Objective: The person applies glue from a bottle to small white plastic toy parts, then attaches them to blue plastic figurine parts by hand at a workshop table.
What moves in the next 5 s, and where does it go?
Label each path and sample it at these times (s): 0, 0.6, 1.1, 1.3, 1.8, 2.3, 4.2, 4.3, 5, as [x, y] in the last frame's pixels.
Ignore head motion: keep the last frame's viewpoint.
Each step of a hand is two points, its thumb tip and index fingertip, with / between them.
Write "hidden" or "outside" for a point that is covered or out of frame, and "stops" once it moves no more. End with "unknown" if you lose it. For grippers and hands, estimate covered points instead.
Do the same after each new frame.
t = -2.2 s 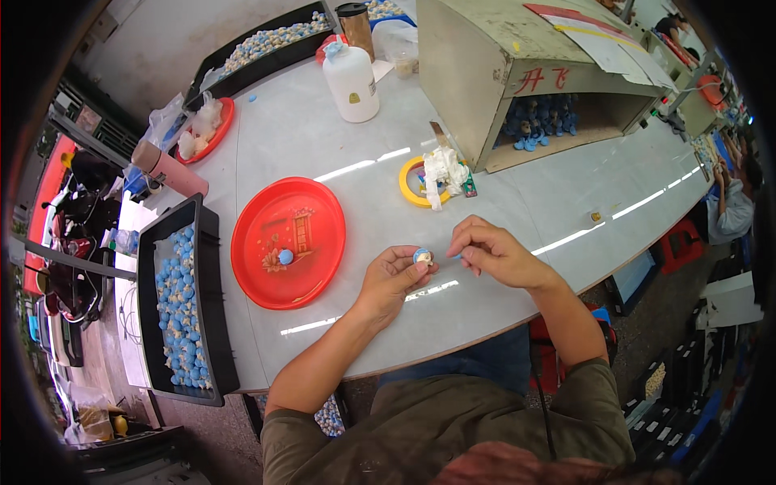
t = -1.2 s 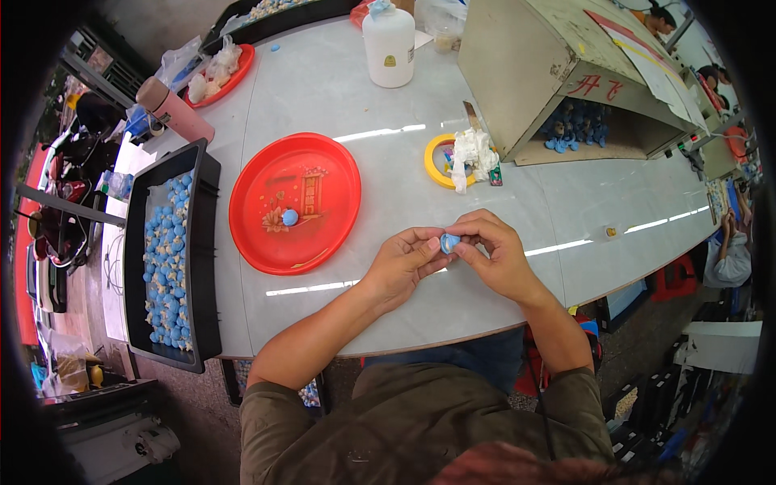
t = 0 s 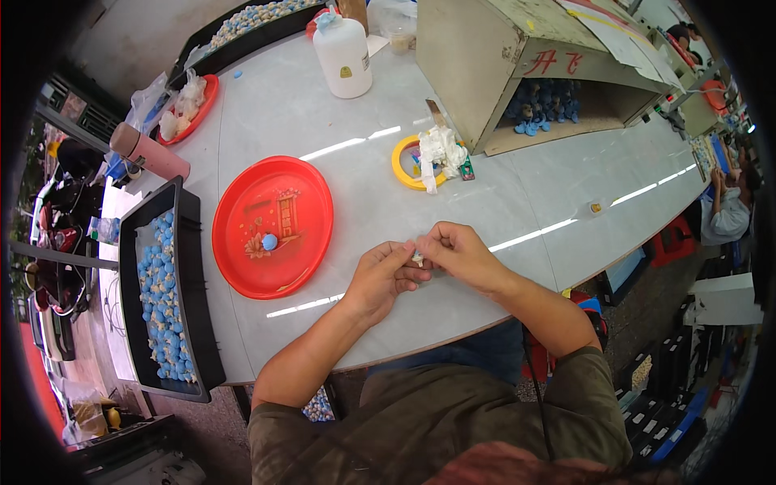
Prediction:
blue and white figurine head: [418, 258] [423, 260] [424, 260] [423, 259] [414, 235] [422, 241] stops
left hand: [407, 240]/[420, 252] [414, 242]/[419, 252] [416, 243]/[419, 252] [416, 244]/[420, 253] [409, 231]/[411, 230] [415, 240]/[417, 232] [417, 250]/[415, 242] stops
right hand: [419, 242]/[427, 254] [424, 238]/[435, 255] [425, 237]/[435, 255] [425, 238]/[434, 255] [436, 225]/[434, 230] [433, 241]/[429, 234] [429, 249]/[425, 247] stops

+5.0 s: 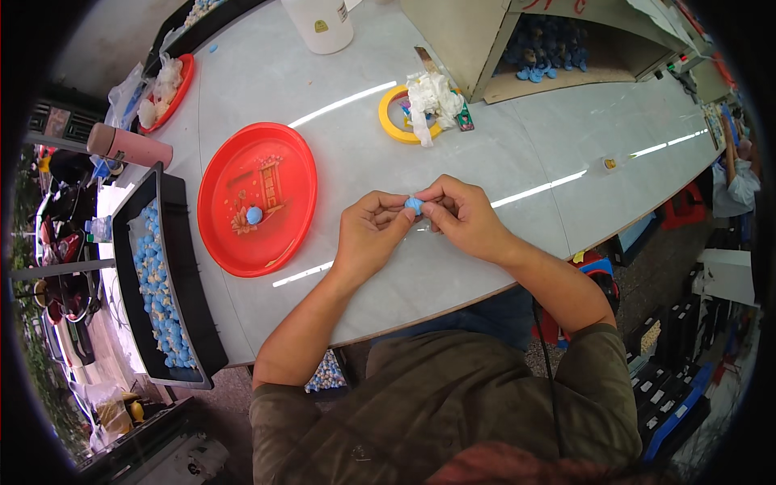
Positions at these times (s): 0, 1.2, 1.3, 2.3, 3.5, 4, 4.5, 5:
blue and white figurine head: [413, 206] [267, 196] [265, 200] stops
small translucent glue bottle with yellow tip: [609, 165] [609, 165] [609, 165] [609, 165] [491, 235] [481, 235] [485, 235] [479, 249]
left hand: [411, 209]/[410, 200] [278, 202]/[253, 177] [272, 205]/[247, 181] [426, 209]/[429, 205] [438, 231]/[433, 210] [439, 235]/[436, 215] [435, 229]/[432, 214] [430, 219]/[427, 210]
right hand: [427, 208]/[422, 202] [531, 66]/[540, 62] [529, 67]/[538, 64] [557, 187]/[567, 173] [481, 237]/[482, 218] [469, 236]/[471, 218] [474, 235]/[479, 219] [468, 246]/[474, 230]

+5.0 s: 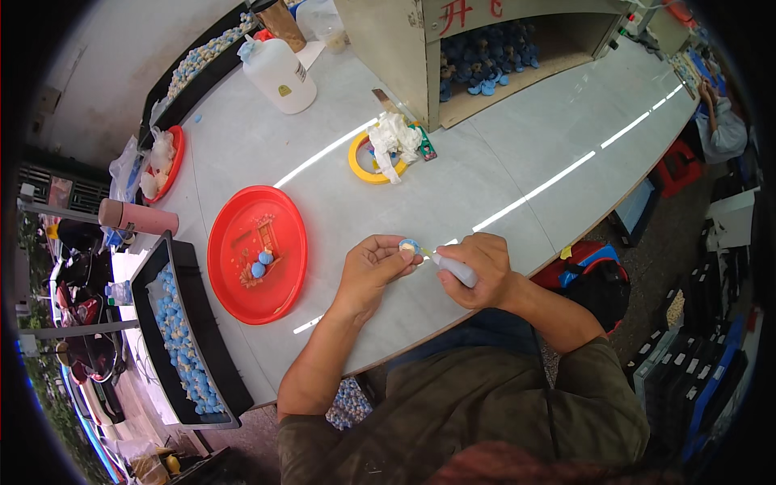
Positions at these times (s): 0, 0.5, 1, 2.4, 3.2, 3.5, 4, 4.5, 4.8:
blue and white figurine head: [409, 247] [407, 247] [406, 247] [408, 248] [403, 243] [402, 244] [403, 242] [395, 232] [399, 230]
small blue plastic piece: hidden hidden hidden hidden hidden [474, 90] [479, 108] [402, 227] [405, 223]
small translucent glue bottle with yellow tip: [456, 268] [455, 267] [468, 268] [498, 231] [569, 173] [585, 159] stops
right hand: [445, 267]/[447, 252] [444, 265]/[446, 249] [454, 266]/[456, 252] [492, 240]/[493, 213] [577, 150]/[587, 141] [484, 86]/[490, 81] [476, 115]/[476, 98] [410, 240]/[399, 219] [414, 231]/[405, 211]

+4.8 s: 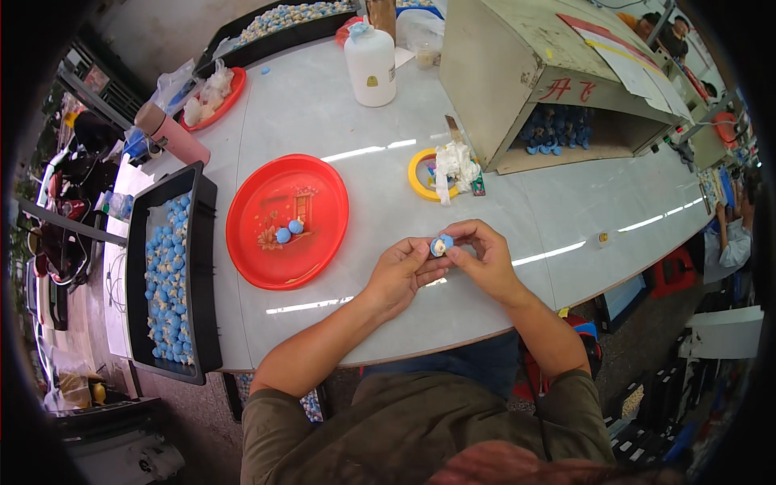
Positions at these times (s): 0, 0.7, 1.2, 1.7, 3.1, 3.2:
blue and white figurine head: [438, 246] [443, 250] [445, 251] [444, 253] [434, 264] [433, 264]
left hand: [427, 241]/[436, 243] [433, 248]/[440, 243] [435, 249]/[442, 246] [436, 251]/[441, 246] [428, 245]/[428, 261] [428, 245]/[428, 261]
right hand: [452, 251]/[450, 231] [451, 254]/[449, 241] [453, 256]/[453, 243] [452, 257]/[451, 244] [434, 240]/[440, 262] [434, 240]/[440, 262]

